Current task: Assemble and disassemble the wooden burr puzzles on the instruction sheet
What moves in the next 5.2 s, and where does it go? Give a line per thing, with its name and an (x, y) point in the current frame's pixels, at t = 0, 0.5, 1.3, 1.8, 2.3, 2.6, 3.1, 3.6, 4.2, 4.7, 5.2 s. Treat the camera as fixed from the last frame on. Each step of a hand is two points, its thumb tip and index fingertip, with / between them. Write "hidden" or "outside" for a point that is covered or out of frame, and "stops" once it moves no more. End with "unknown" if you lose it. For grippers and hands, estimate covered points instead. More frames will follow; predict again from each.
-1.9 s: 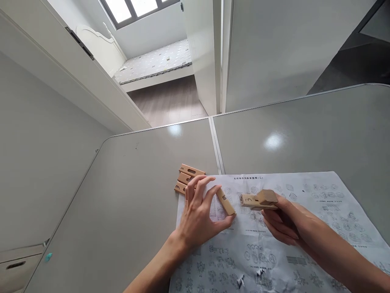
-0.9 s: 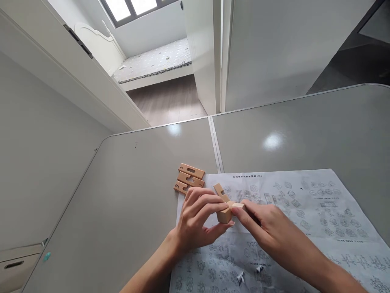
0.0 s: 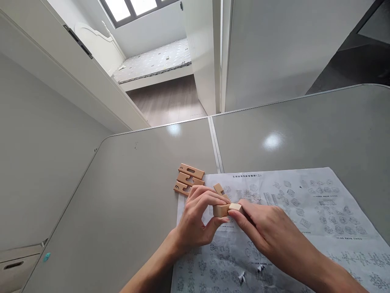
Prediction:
light wooden block with one small notch: (221, 192) (221, 192) (221, 192) (221, 192) (213, 199) (206, 199) stops
light wooden block with wide notch: (221, 211) (210, 208) (202, 186) (208, 189) (206, 194) (200, 193) stops
light wooden notched block marked 3: (235, 208) (220, 230) (235, 188) (227, 192) (220, 199) (213, 200) stops
left hand: (231, 221)/(227, 210) (215, 207)/(216, 209) (208, 184)/(207, 178) (212, 188)/(212, 180) (198, 180)/(204, 177) (184, 175)/(189, 174) (168, 165)/(171, 165) (174, 165)/(175, 166) stops
right hand: (231, 211)/(246, 231) (224, 237)/(237, 247) (240, 198)/(237, 185) (234, 202)/(230, 194) (228, 216)/(220, 204) (230, 212)/(219, 207) (252, 178)/(247, 184) (249, 179)/(245, 186) stops

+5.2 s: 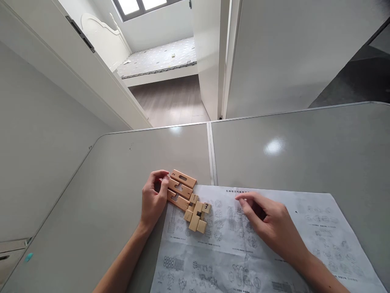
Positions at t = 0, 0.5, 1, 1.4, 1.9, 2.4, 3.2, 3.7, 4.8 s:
left hand: (168, 176)/(169, 176) (169, 176)/(169, 176) (169, 176)/(169, 176) (169, 176)/(170, 176) (170, 176)/(170, 176) (169, 176)/(170, 177) (170, 177)/(170, 177) (170, 177)/(171, 177) (178, 183)/(180, 180)

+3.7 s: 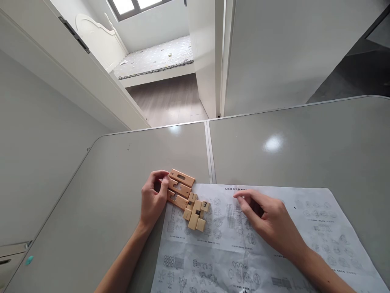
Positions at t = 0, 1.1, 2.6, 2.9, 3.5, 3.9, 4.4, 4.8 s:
flat wooden slat with closed oval slot: (182, 177) (183, 177) (166, 227) (190, 251) (231, 221) (246, 215) (237, 212) (234, 206)
flat notched wooden slat marked 1: (179, 188) (179, 188) (164, 244) (190, 274) (264, 257) (267, 244) (260, 241) (257, 235)
flat notched wooden slat marked 3: (177, 199) (177, 200) (168, 260) outside (273, 287) (267, 263) (260, 259) (252, 251)
left hand: (168, 177)/(169, 177) (176, 183)/(179, 180) (170, 239)/(167, 226) (192, 264)/(195, 247) (267, 250)/(280, 231) (252, 222)/(264, 218) (238, 215)/(249, 211) (232, 208)/(238, 203)
right hand: (239, 200)/(234, 203) (239, 199)/(235, 205) (240, 198)/(236, 204) (242, 199)/(236, 205) (256, 188)/(246, 191) (264, 186)/(254, 190) (253, 231)/(267, 235) (249, 263)/(244, 225)

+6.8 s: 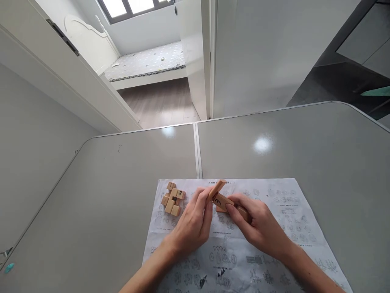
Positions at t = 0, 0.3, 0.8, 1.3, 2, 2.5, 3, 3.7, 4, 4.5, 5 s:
flat wooden slat with closed oval slot: (214, 192) (219, 193) (212, 187) (212, 187) (221, 193) (222, 199) (224, 203) (203, 185) (203, 184) (204, 184) (209, 195)
flat notched wooden slat marked 1: (222, 210) (222, 210) (222, 210) (222, 210) (222, 210) hidden hidden (228, 206) (228, 207) (236, 207) (229, 193)
flat notched wooden slat marked 3: (230, 207) (231, 206) (225, 203) (224, 202) (221, 198) (221, 198) (221, 198) (203, 183) (203, 183) (205, 184) (213, 191)
left hand: (210, 204)/(221, 187) (214, 206)/(225, 184) (205, 199)/(210, 177) (206, 200)/(213, 179) (213, 208)/(225, 187) (214, 211)/(226, 199) (216, 214)/(227, 203) (201, 195)/(204, 184) (201, 194)/(204, 184) (203, 196)/(205, 184) (208, 202)/(213, 192)
right hand: (228, 206)/(227, 213) (228, 205)/(229, 213) (223, 212)/(226, 214) (224, 213)/(241, 223) (224, 214)/(241, 224) (225, 214)/(236, 225) (225, 214)/(243, 226) (222, 211)/(223, 205) (222, 209)/(226, 207) (238, 189)/(241, 202) (244, 189)/(236, 186)

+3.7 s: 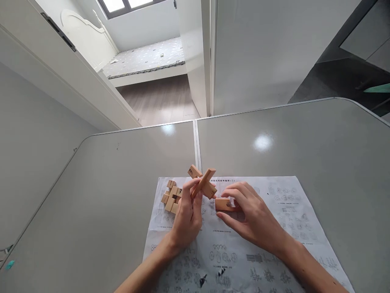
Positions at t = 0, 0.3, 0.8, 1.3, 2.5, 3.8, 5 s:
flat wooden slat with closed oval slot: (202, 183) (202, 183) (204, 183) (209, 194) (217, 200) (224, 213) (240, 183)
flat notched wooden slat marked 1: (228, 204) (228, 206) (236, 206) (230, 191) (223, 200) (214, 212) (235, 183)
flat notched wooden slat marked 3: (203, 181) (203, 182) (204, 182) (213, 189) (218, 197) (219, 214) (237, 185)
left hand: (201, 194)/(203, 183) (200, 192)/(204, 182) (202, 194)/(204, 182) (208, 201)/(213, 190) (210, 207)/(216, 194) (221, 228)/(218, 188) (218, 206)/(216, 179)
right hand: (222, 210)/(223, 203) (222, 208)/(226, 205) (238, 187)/(241, 201) (244, 188)/(236, 185) (233, 195)/(223, 201) (225, 204)/(222, 209) (247, 178)/(242, 183)

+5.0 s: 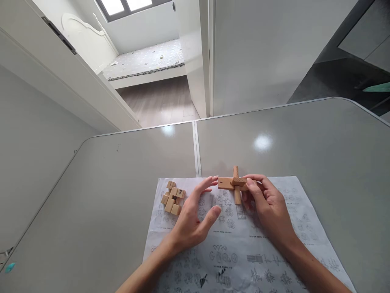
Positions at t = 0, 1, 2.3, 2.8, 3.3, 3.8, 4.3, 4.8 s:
light wooden block with one small notch: (171, 199) (171, 199) (171, 199) (171, 199) (172, 199) (172, 199) (185, 201) (213, 203)
light wooden notched block marked 3: (178, 203) (178, 203) (178, 203) (178, 203) (179, 201) (180, 200) (189, 206) (217, 207)
flat wooden slat with closed oval slot: (240, 183) (247, 176) (246, 171) stops
flat notched wooden slat marked 1: (235, 184) (245, 179) (254, 171) stops
flat notched wooden slat marked 3: (237, 186) (245, 180) (251, 171) stops
left hand: (218, 207)/(216, 179) (217, 206)/(219, 186) (216, 205)/(221, 191) (217, 205)/(223, 197) (194, 190)/(197, 180) (176, 201)/(169, 182) (192, 206)/(187, 187) (216, 207)/(218, 189)
right hand: (247, 178)/(242, 184) (255, 175)/(252, 180) (258, 180)/(248, 182) (231, 193)/(228, 201) (231, 192)/(229, 200) (233, 192)/(229, 200) (233, 192)/(230, 200) (232, 192)/(227, 198)

